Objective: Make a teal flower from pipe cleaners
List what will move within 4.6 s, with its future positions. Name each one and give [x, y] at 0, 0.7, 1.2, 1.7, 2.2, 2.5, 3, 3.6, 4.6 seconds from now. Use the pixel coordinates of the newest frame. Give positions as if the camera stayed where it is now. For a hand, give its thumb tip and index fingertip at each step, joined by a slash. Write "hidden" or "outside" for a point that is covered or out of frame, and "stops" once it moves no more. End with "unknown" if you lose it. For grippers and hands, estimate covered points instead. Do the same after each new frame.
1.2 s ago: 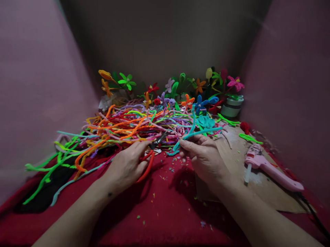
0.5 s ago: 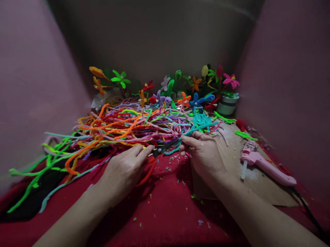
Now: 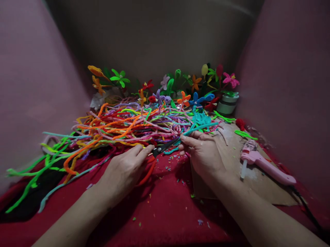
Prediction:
red-handled scissors: [156, 151] [157, 151] [157, 153] [157, 165] stops
teal pipe cleaner: [186, 134] [186, 134] [185, 135] [182, 137] [179, 139] [179, 137] [165, 139] [159, 140] [157, 144]
left hand: [146, 160]/[153, 147] [146, 162]/[154, 149] [149, 163]/[157, 151] [149, 170]/[156, 163] [169, 153]/[169, 159] [172, 153]/[169, 164] [171, 142]/[164, 152] [162, 139]/[163, 139] [160, 137]/[158, 144]
right hand: [182, 137]/[187, 142] [179, 136]/[185, 138] [180, 136]/[188, 138] [173, 141]/[176, 145] [170, 145]/[170, 146] [172, 144]/[174, 148] [164, 150]/[168, 155] [162, 161]/[166, 165] [161, 155]/[161, 164]

